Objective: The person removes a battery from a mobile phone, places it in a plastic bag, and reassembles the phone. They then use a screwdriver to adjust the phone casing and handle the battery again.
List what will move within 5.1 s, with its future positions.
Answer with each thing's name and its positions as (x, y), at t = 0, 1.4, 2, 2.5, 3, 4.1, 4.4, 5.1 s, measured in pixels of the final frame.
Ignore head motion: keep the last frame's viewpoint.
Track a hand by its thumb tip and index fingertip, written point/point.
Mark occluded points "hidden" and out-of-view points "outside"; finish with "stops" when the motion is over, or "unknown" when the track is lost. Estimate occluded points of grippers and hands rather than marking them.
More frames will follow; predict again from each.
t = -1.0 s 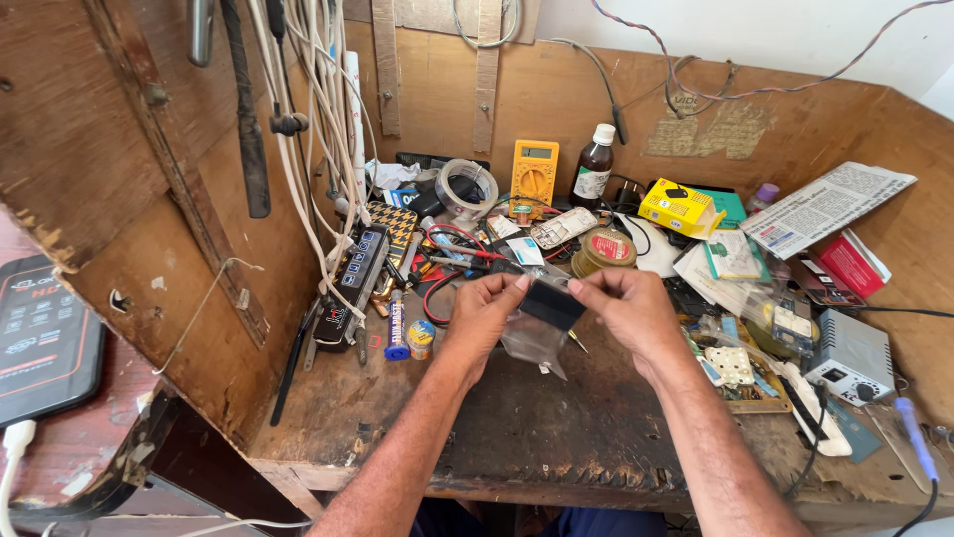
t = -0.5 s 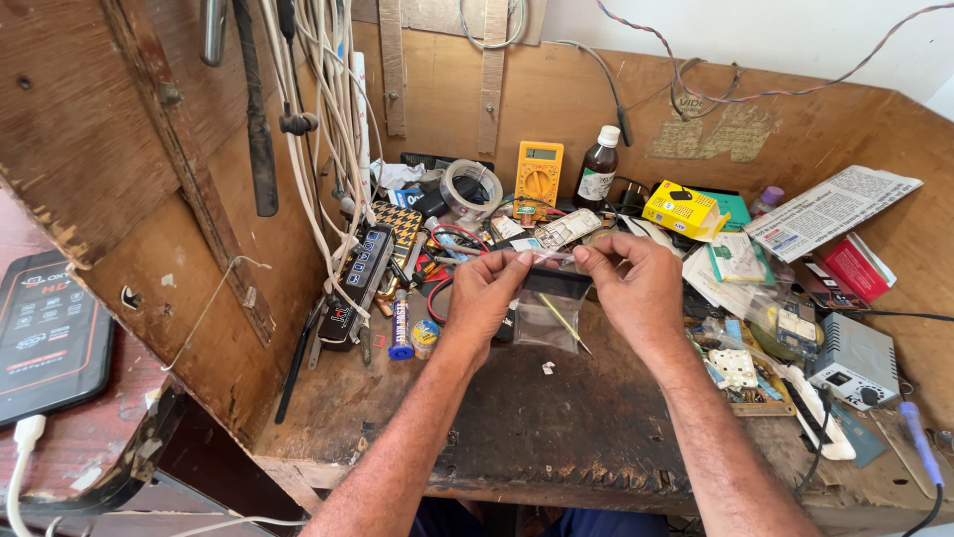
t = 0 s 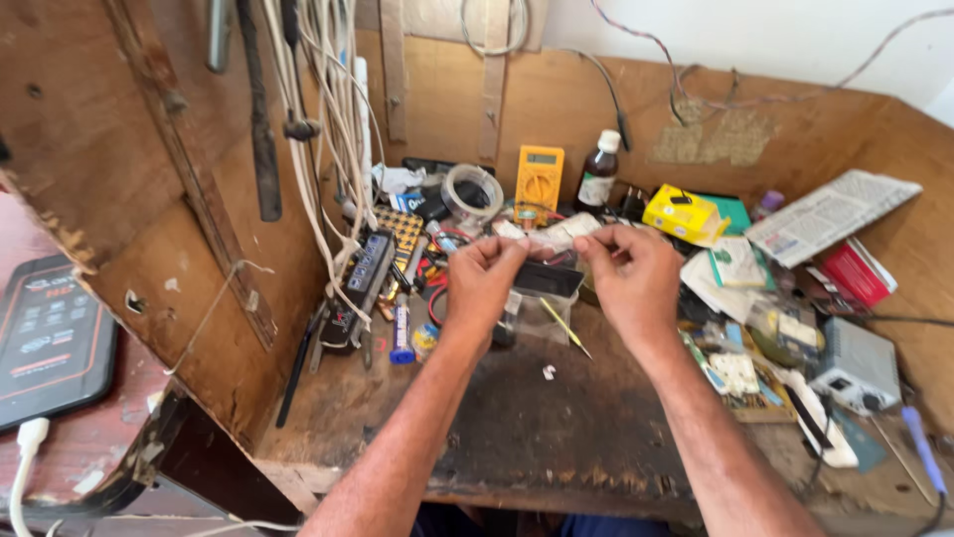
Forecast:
clear plastic bag: (544, 291) (556, 269) (539, 276) (535, 284) (539, 308) (552, 278) (557, 286) (550, 292)
flat black phone battery: (547, 279) (559, 265) (527, 303) (537, 299) (540, 327) (558, 287) (558, 291) (549, 298)
left hand: (528, 239)/(541, 253) (510, 282)/(524, 278) (474, 267)/(520, 270) (527, 287)/(525, 281) (490, 284)/(518, 283) (530, 290)/(519, 293) (533, 290)/(514, 289) (533, 295)/(531, 291)
right hand: (583, 237)/(592, 238) (580, 242)/(585, 240) (564, 233)/(578, 228) (559, 268)/(563, 256) (564, 304)/(552, 294) (582, 282)/(584, 277) (587, 291)/(588, 288) (614, 276)/(576, 303)

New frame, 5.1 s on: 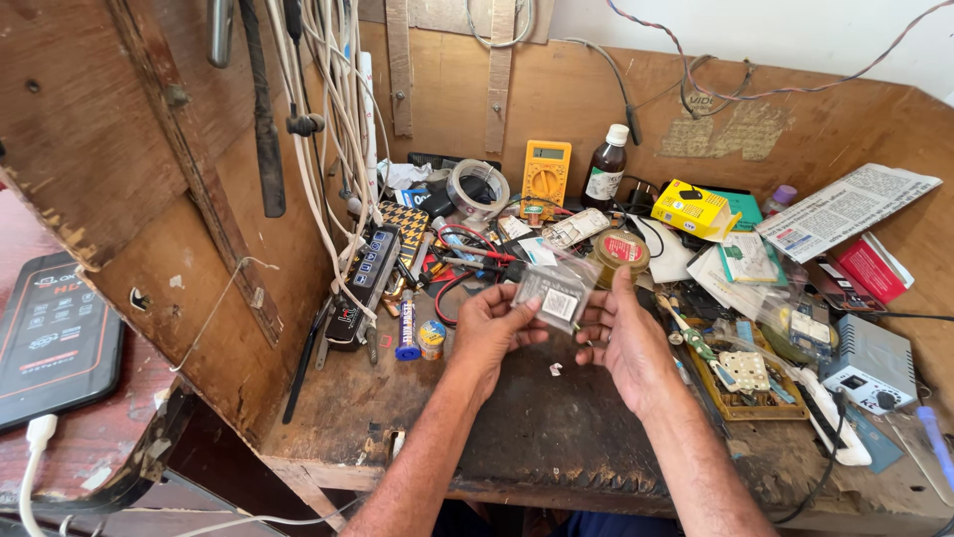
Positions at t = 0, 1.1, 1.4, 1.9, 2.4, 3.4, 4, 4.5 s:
clear plastic bag: (553, 295) (553, 320) (549, 315) (552, 316) (557, 321) (630, 328) stops
flat black phone battery: (552, 301) (553, 321) (549, 316) (552, 318) (557, 322) (630, 331) stops
black mobile phone: (514, 276) (514, 276) (514, 276) (514, 276) (514, 276) (517, 292) (569, 324) (549, 311)
left hand: (535, 299)/(534, 294) (540, 314)/(539, 308) (510, 291)/(533, 300) (533, 308)/(534, 300) (536, 315)/(539, 301) (526, 310)/(492, 260) (540, 329)/(542, 315) (526, 319)/(518, 308)
right hand: (617, 279)/(579, 307) (571, 314)/(559, 300) (568, 322)/(557, 312) (587, 306)/(584, 303) (569, 327)/(566, 322) (649, 326)/(695, 320) (595, 301)/(590, 285) (644, 304)/(648, 293)

